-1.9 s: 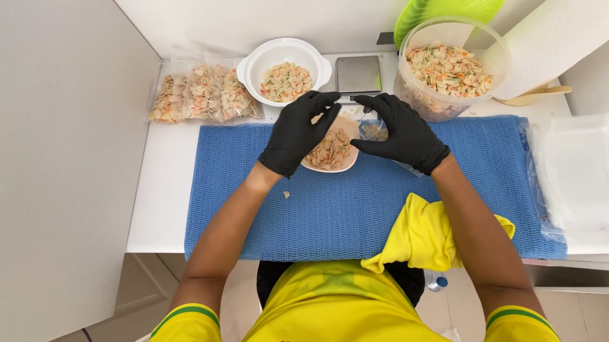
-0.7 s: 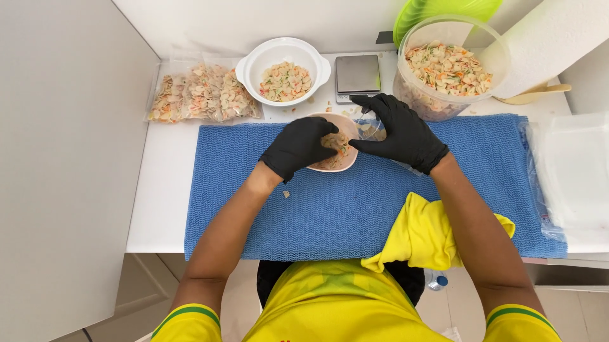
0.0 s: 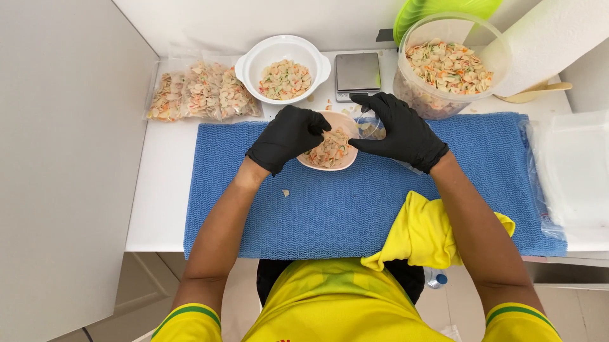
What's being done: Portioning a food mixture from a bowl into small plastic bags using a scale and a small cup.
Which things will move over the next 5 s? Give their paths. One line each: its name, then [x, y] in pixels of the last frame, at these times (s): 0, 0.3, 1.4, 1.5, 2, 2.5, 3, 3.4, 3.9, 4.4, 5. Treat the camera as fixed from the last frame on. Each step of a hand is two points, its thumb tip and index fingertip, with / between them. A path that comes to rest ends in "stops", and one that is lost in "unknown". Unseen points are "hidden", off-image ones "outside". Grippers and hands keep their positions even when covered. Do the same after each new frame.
left hand: [323, 138]/[325, 127] [342, 117]/[348, 100] [334, 149]/[339, 135] [331, 145]/[338, 135] [330, 144]/[337, 135] [353, 128]/[362, 120] [326, 144]/[335, 136] [335, 139]/[337, 132] [352, 122]/[357, 112] [332, 151]/[334, 142] [324, 153]/[323, 136]

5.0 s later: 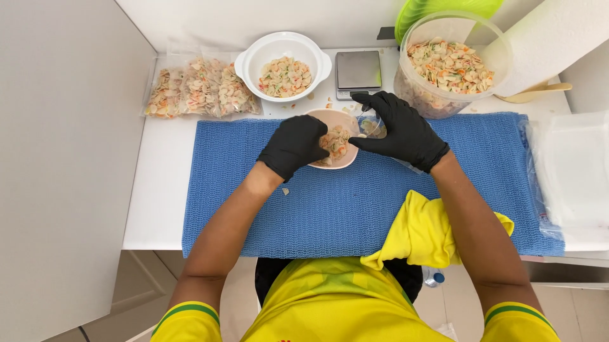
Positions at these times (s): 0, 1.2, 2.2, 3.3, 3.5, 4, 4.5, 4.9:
small clear plastic bag: [373, 128] [373, 127] [374, 130] [394, 119] [389, 117] stops
left hand: [324, 151]/[323, 134] [327, 145]/[329, 131] [352, 119]/[362, 108] [349, 111]/[347, 89] [376, 131]/[382, 122] [363, 118]/[365, 106] [338, 151]/[338, 135] [331, 139]/[336, 132]
right hand: [348, 141]/[353, 94] [348, 142]/[352, 93] [347, 141]/[353, 93] [371, 119]/[385, 73] [360, 127]/[373, 77] [361, 122]/[374, 74] stops

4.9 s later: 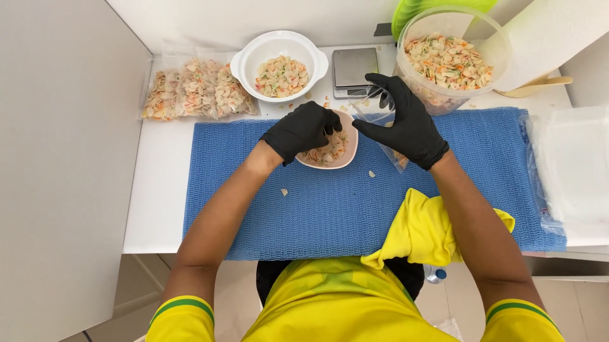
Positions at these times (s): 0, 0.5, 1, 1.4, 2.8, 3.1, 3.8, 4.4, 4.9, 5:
small clear plastic bag: [382, 116] [375, 117] [374, 128] [370, 130] stops
left hand: [328, 139]/[333, 131] [345, 90]/[342, 80] [326, 130]/[329, 118] [321, 136]/[325, 131] [328, 129]/[333, 110] [348, 117]/[352, 105] [324, 124]/[331, 109] [333, 140]/[333, 125] [330, 125]/[328, 119] [338, 114]/[340, 106]
right hand: [355, 119]/[368, 73] [350, 126]/[358, 79] [349, 146]/[350, 91] [346, 147]/[352, 91] [350, 148]/[348, 97] [345, 142]/[351, 87] [345, 144]/[350, 91] stops

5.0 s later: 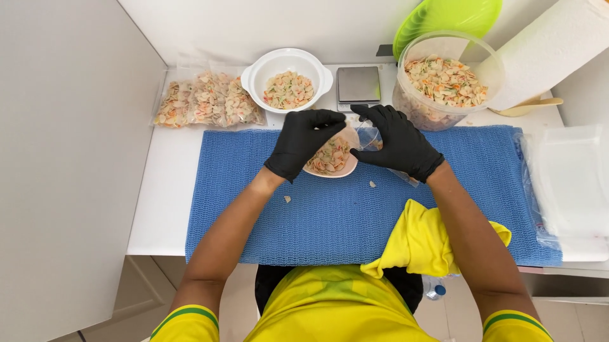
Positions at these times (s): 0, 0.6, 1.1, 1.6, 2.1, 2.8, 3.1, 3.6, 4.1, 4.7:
small clear plastic bag: [371, 142] [373, 140] [375, 139] [374, 142] [378, 140] [373, 140] [395, 126] [374, 140] [373, 140] [377, 133]
left hand: [343, 125]/[345, 118] [329, 145]/[334, 135] [336, 128]/[339, 120] [332, 139]/[334, 131] [337, 150]/[339, 137] [358, 127]/[360, 114] [343, 114]/[340, 96] [330, 152]/[336, 142] [352, 119]/[351, 109] [324, 156]/[333, 146]
right hand: [350, 152]/[354, 107] [351, 150]/[355, 102] [352, 152]/[355, 104] [353, 154]/[355, 107] [352, 153]/[355, 105] [349, 153]/[355, 106] [375, 131]/[381, 80] [356, 152]/[355, 107] [354, 154]/[356, 108] [361, 144]/[361, 100]

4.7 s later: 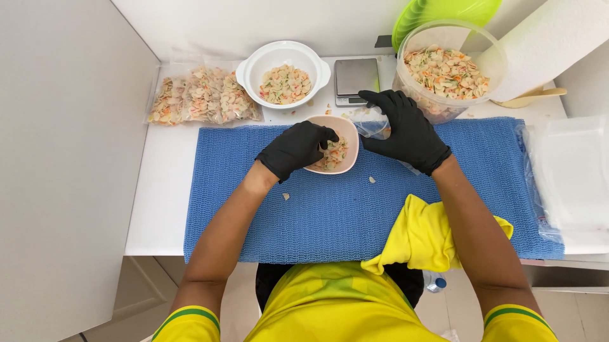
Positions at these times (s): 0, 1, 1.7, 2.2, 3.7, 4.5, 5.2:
left hand: [323, 152]/[332, 142] [329, 158]/[336, 143] [307, 121]/[304, 108] [313, 121]/[314, 108] [334, 136]/[335, 126] [351, 114]/[355, 96] [325, 132]/[333, 114]
right hand: [360, 139]/[360, 94] [352, 140]/[356, 94] [352, 141]/[355, 95] [357, 137]/[362, 91] [352, 148]/[360, 96] stops

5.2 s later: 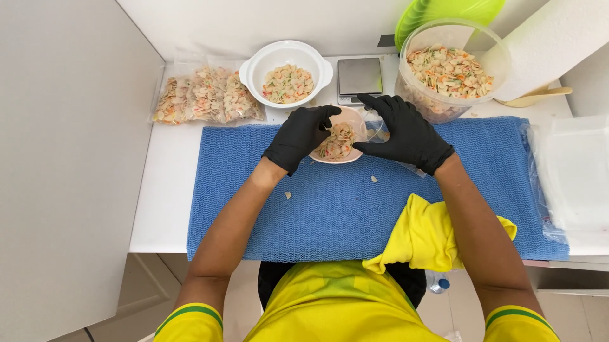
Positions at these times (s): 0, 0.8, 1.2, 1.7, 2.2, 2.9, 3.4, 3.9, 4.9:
left hand: [327, 131]/[336, 113] [351, 116]/[354, 101] [333, 143]/[337, 139] [344, 113]/[345, 102] [353, 111]/[354, 105] [327, 143]/[331, 133] [338, 112]/[346, 93] [341, 132]/[340, 125] [334, 135]/[335, 123]

